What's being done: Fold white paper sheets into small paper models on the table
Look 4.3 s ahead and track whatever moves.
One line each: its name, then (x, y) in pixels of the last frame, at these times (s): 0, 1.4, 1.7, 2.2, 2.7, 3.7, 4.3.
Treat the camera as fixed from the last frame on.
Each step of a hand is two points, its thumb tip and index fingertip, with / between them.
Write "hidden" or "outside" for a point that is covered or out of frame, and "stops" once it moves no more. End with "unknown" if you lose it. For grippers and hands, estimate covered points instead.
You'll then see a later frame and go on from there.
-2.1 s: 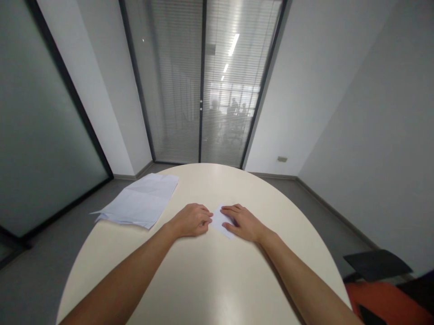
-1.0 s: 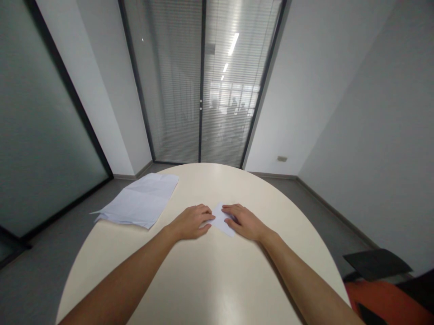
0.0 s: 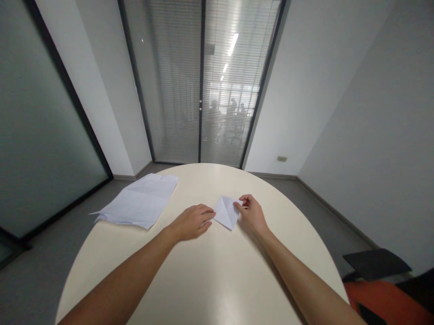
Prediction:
folded white paper boat: (227, 212) (218, 218) (218, 217) (219, 217) (218, 210) (217, 208) (218, 211)
left hand: (211, 223)/(217, 217) (213, 220)/(213, 216) (214, 225)/(216, 218) (211, 221)/(213, 221) (209, 215)/(209, 218) (205, 213)/(214, 210) (207, 220)/(219, 218)
right hand: (236, 202)/(239, 200) (226, 219)/(218, 217) (222, 234)/(218, 213) (226, 237)/(219, 212) (231, 218)/(225, 215) (229, 212)/(221, 209) (227, 218)/(218, 215)

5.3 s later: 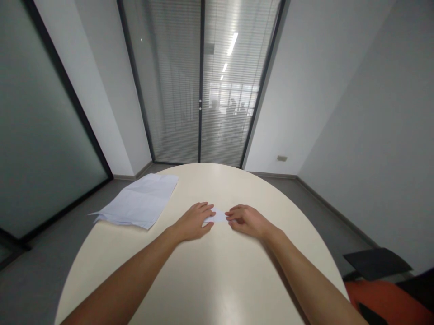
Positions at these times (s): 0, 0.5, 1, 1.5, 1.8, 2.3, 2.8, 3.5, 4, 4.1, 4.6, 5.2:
left hand: (212, 223)/(216, 215) (211, 223)/(217, 215) (212, 221)/(218, 215) (211, 222)/(217, 215) (212, 222)/(217, 215) (212, 222)/(217, 215) (211, 222)/(217, 215) (210, 217)/(213, 212) (211, 216)/(215, 209) (211, 216)/(216, 207) (209, 211)/(212, 210) (213, 218)/(216, 218)
right hand: (232, 223)/(225, 222) (232, 222)/(226, 219) (225, 225)/(217, 223) (223, 225)/(216, 224) (222, 224)/(217, 225) (226, 223)/(220, 226) (234, 222)/(229, 226) (231, 216)/(228, 216) (233, 204)/(233, 202) (233, 203)/(233, 201) (226, 212)/(222, 212) (224, 222)/(219, 222)

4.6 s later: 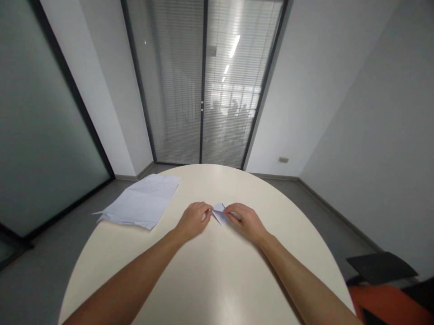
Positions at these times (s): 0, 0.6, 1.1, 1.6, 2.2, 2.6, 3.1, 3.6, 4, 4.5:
left hand: (210, 213)/(213, 211) (214, 220)/(217, 220) (218, 228)/(216, 221) (218, 231)/(219, 221) (218, 228)/(218, 219) (218, 229)/(218, 218) (220, 229)/(217, 217) (220, 229)/(217, 216) (220, 227)/(221, 209) (215, 212)/(217, 204)
right hand: (227, 214)/(223, 214) (225, 224)/(220, 223) (224, 232)/(217, 213) (223, 234)/(218, 211) (223, 230)/(220, 220) (224, 231)/(220, 222) (225, 232)/(221, 222) (226, 231)/(219, 217) (225, 227)/(221, 205) (225, 213)/(224, 206)

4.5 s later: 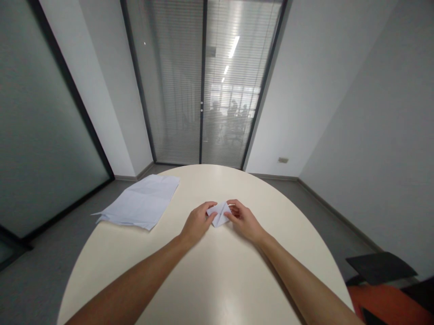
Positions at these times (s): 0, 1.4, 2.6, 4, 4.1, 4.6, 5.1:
left hand: (215, 213)/(216, 205) (208, 204)/(212, 203) (200, 204)/(197, 192) (217, 225)/(219, 211) (216, 225)/(219, 211) (218, 224)/(217, 208) (215, 220)/(216, 210)
right hand: (225, 213)/(224, 206) (234, 204)/(231, 202) (239, 203)/(240, 204) (219, 227)/(219, 209) (219, 226)/(219, 209) (223, 220)/(220, 207) (225, 218)/(221, 208)

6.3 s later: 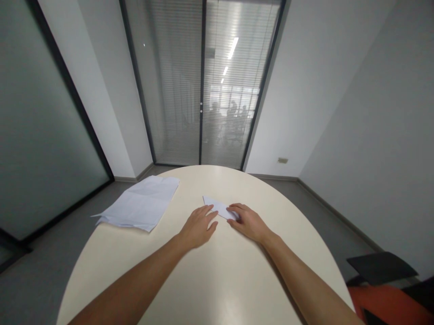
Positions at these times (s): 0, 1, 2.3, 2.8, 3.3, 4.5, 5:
folded white paper boat: (222, 209) (226, 201) (269, 190) (264, 192) stops
creased white paper sheet: (141, 203) (141, 203) (141, 203) (140, 202) hidden (194, 207) (202, 220)
left hand: (216, 222)/(218, 212) (218, 225)/(217, 211) (214, 220)/(214, 209) (173, 200)/(167, 194) unknown
right hand: (230, 219)/(226, 209) (240, 207)/(235, 203) (272, 203)/(267, 197) (248, 204)/(246, 199) (244, 207)/(241, 203) (243, 200)/(241, 197) (237, 198)/(231, 194)

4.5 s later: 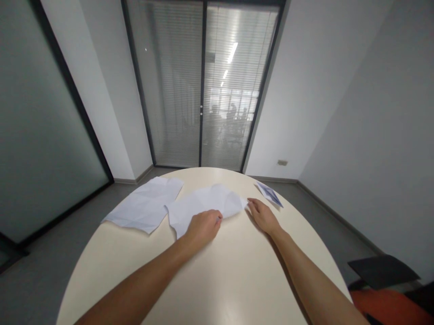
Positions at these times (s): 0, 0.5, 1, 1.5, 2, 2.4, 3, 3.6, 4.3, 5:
creased white paper sheet: (203, 210) (212, 223) (230, 232) (229, 231) (227, 231) (224, 228) (222, 224) (218, 221) (218, 221) (233, 189)
left hand: (218, 220)/(221, 220) (223, 231)/(214, 211) (229, 239)/(228, 219) (224, 230)/(217, 212) (220, 227)/(216, 211) (217, 221)/(211, 207) (216, 215)/(210, 203) (209, 211)/(205, 201) (215, 216)/(208, 210) (210, 201)/(209, 195)
right hand: (249, 203)/(246, 200) (244, 201)/(237, 197) (224, 217)/(224, 208) (237, 212)/(239, 204) (228, 217)/(231, 205) (228, 213)/(234, 203) (230, 210)/(235, 200) (224, 218)/(226, 206) (244, 210)/(249, 202) (261, 194)/(257, 190)

